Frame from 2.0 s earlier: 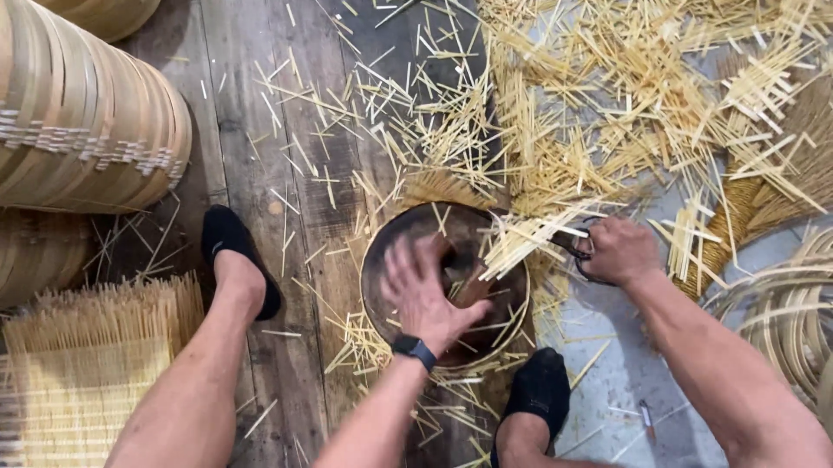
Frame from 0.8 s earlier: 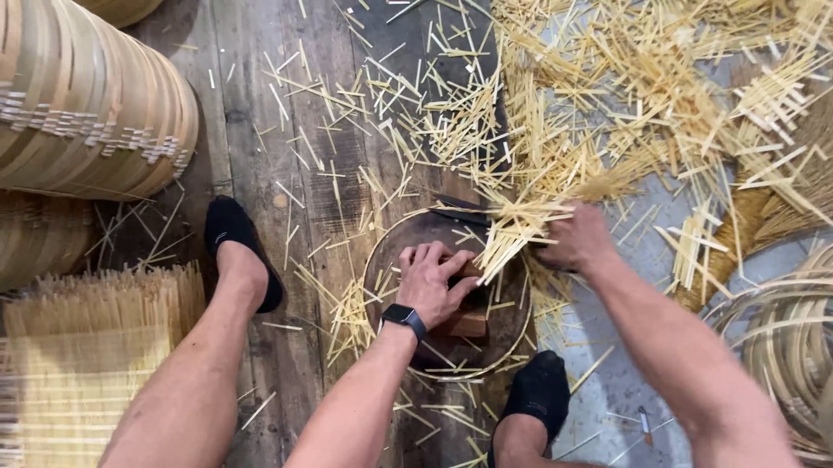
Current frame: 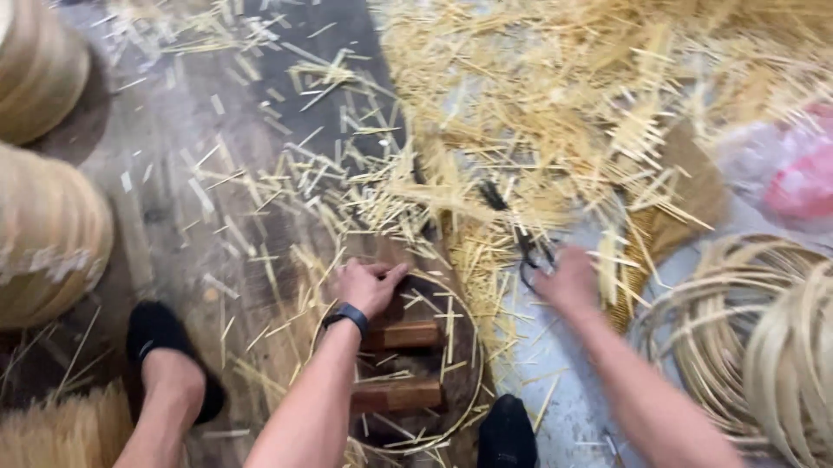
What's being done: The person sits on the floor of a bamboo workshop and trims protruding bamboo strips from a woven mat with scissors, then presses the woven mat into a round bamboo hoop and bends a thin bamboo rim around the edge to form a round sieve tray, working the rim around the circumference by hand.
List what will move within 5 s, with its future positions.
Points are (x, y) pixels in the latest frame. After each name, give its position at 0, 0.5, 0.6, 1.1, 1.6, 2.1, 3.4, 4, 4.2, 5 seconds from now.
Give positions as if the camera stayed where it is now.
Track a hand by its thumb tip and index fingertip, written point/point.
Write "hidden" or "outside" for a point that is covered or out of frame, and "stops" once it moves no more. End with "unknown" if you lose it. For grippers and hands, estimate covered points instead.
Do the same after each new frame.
dark round wooden mold with two handles: (401, 360) (401, 360) (401, 360) (401, 360) (401, 360) (401, 360) (379, 290) (421, 308) (449, 346) hidden
round woven bamboo tray: (401, 360) (414, 347) (411, 348) (412, 349) (409, 343) (396, 341) (356, 303) (371, 302) (333, 298) (224, 126)
left hand: (403, 271)/(389, 269) (418, 263)/(400, 261) (420, 262)/(404, 261) (427, 271)/(399, 262) (335, 297)/(329, 298) (325, 354)/(322, 357) (335, 335)/(330, 319) (326, 289)/(334, 269) (248, 278)/(266, 282) (283, 228)/(284, 226)
right hand: (534, 275)/(552, 265) (472, 310)/(478, 312) (473, 309)/(478, 309) (466, 312)/(474, 315) (479, 331)/(488, 320) (475, 330)/(483, 327) (377, 302)/(400, 275) (415, 336)/(415, 302) (469, 362)/(466, 313) unknown

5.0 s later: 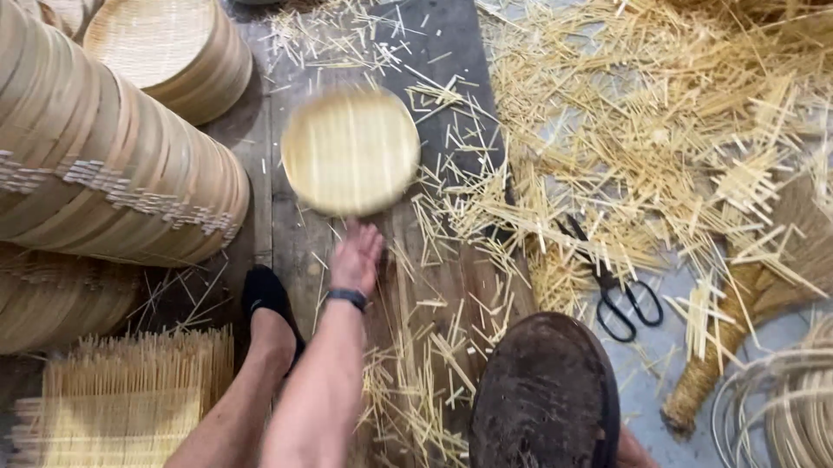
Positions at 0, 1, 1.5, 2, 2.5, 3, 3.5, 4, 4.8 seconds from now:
dark round wooden mold with two handles: hidden (448, 331) (443, 404) hidden hidden hidden hidden hidden hidden
round woven bamboo tray: (350, 149) (305, 55) (305, 55) (305, 55) (305, 55) (305, 55) (305, 55) (305, 55) hidden
square woven bamboo mat: (124, 413) outside (356, 339) (441, 338) (446, 331) (431, 336) (456, 339) stops
thin bamboo hoop: hidden hidden hidden hidden hidden outside outside (473, 294) (446, 286)
left hand: (374, 241)/(371, 239) (234, 361)/(243, 322) (343, 400)/(359, 365) (360, 340)/(334, 321) (366, 338)/(353, 321) (363, 344)/(305, 314) (411, 298)/(397, 278) (338, 265)/(362, 278) (338, 289)/(350, 282)

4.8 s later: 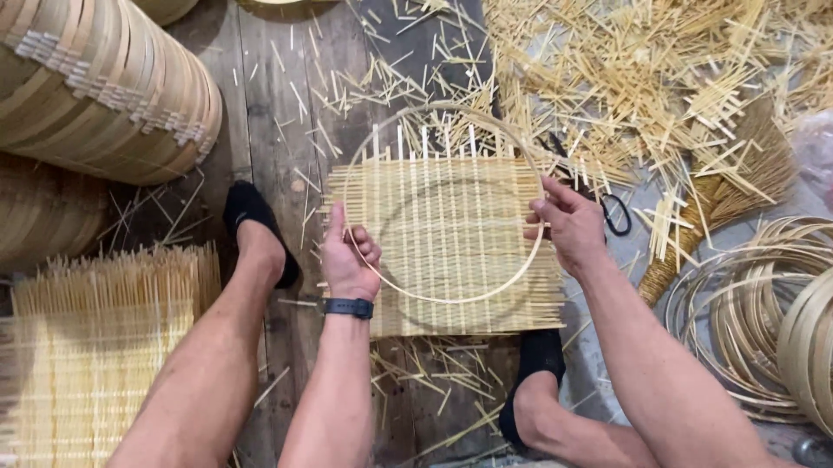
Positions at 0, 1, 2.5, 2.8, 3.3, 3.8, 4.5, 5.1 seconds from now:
thin bamboo hoop: (444, 203) (437, 251) (464, 253) (457, 264) (456, 260) (457, 262) (461, 262) (454, 245)
left hand: (337, 209)/(348, 202) (356, 260)/(350, 252) (434, 178)/(432, 161) (438, 174)/(436, 168) (435, 172)/(434, 165) (436, 172)/(435, 165) (432, 181)/(435, 177) (433, 167)/(424, 179)
right hand: (535, 201)/(539, 176) (510, 233)/(517, 229) (457, 308)/(475, 337) (454, 330)/(454, 328) (450, 326)/(456, 312) (447, 332)/(456, 335) (449, 287)/(445, 253) (454, 178)/(451, 182)

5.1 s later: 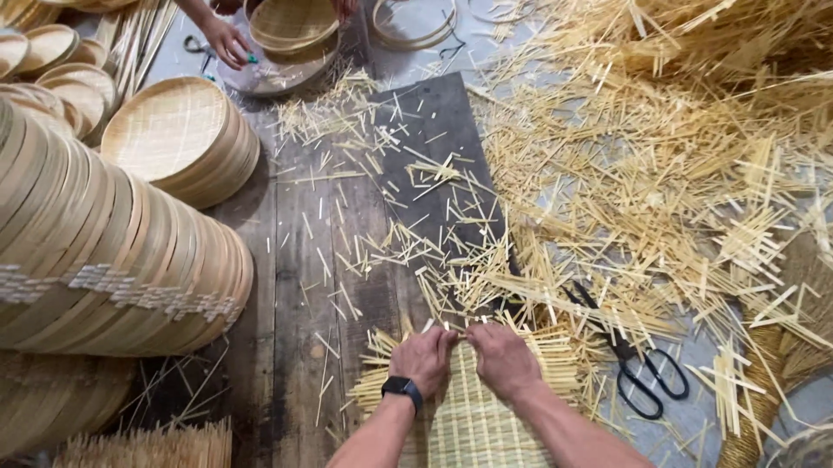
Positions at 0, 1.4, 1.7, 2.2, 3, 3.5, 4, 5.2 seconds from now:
black scissors: (623, 351) (623, 351) (623, 351) (623, 351) (623, 351) (623, 351) (623, 351) (547, 394)
dark round wooden mold with two handles: hidden hidden hidden hidden hidden (482, 435) (492, 441) (466, 427)
square woven bamboo mat: (475, 409) (484, 440) (484, 438) (477, 441) (467, 420) (480, 438) (486, 447) (463, 430)
thin bamboo hoop: (479, 419) (485, 442) (485, 438) (478, 442) (468, 425) (483, 443) (489, 449) (466, 430)
left hand: (452, 332)/(445, 340) (463, 336)/(451, 351) (431, 331)/(427, 334) (405, 350)/(406, 367) (388, 414)/(386, 409) (344, 412)/(377, 405) (509, 416)/(431, 411) (501, 450)/(423, 390)
right hand: (474, 342)/(472, 344) (523, 348)/(526, 378) (505, 329)/(519, 378) (527, 336)/(532, 350) (555, 427)/(558, 430) (607, 396)/(576, 399) (626, 412)/(632, 405) (559, 425)/(588, 412)

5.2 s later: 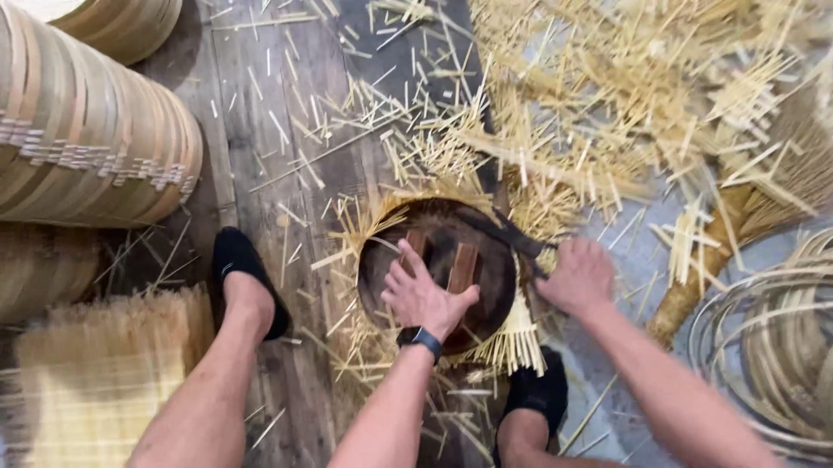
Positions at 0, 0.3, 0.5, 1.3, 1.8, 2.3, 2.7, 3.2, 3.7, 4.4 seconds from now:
black scissors: (523, 243) (534, 231) (524, 229) (516, 232) (509, 232) (512, 238) (506, 231) (504, 234) (521, 242) (552, 246)
dark round wooden mold with two handles: (439, 276) (439, 278) (439, 280) (447, 292) (447, 294) (448, 301) stops
square woven bamboo mat: (439, 278) (439, 281) (439, 283) (448, 294) (448, 296) stops
thin bamboo hoop: (439, 278) (439, 281) (439, 283) (448, 294) (448, 296) stops
left hand: (472, 294)/(395, 243) (474, 297)/(396, 243) (472, 308)/(401, 244) (461, 339)/(433, 248) (489, 316)/(433, 251) (474, 346)/(466, 264) (486, 287)/(420, 256) (487, 314)/(444, 258) (481, 337)/(465, 266) (486, 334)/(451, 252)
right hand: (536, 272)/(568, 260) (546, 246)/(571, 237) (552, 241)/(566, 233) (539, 250)/(557, 233) (543, 248)/(555, 238) (545, 254)/(562, 242) (545, 257)/(556, 238) (552, 241)/(558, 242) (551, 247)/(565, 241) (577, 259)/(590, 251)

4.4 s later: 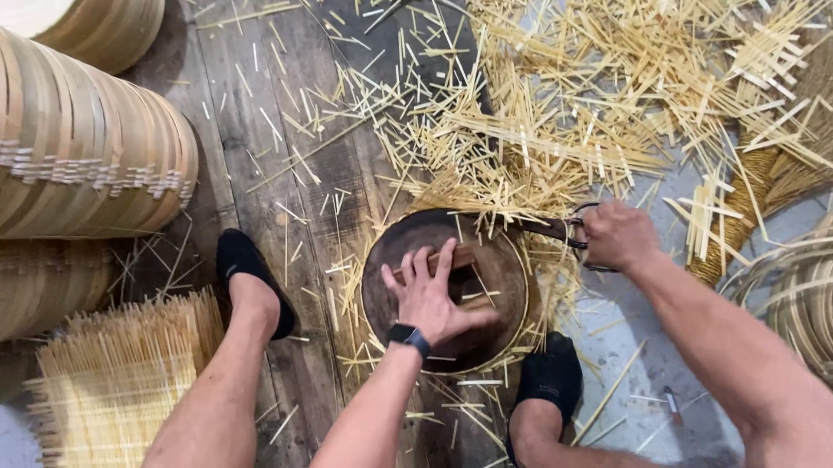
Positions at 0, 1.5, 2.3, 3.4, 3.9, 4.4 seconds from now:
black scissors: (554, 229) (557, 226) (706, 207) (600, 220) stops
dark round wooden mold with two handles: (445, 290) (428, 304) (438, 313) stops
square woven bamboo mat: (445, 291) (429, 305) (439, 314) stops
thin bamboo hoop: (445, 291) (429, 305) (439, 314) stops
left hand: (489, 323)/(449, 241) (486, 350)/(471, 322) (452, 255)/(440, 230) (468, 227)/(454, 225) (474, 228)/(460, 224) (365, 272)/(357, 271)
right hand: (581, 240)/(595, 231) (569, 246)/(588, 239) (687, 211)/(729, 223) (585, 269)/(610, 248) (510, 294)/(519, 299) (511, 314)/(521, 320)

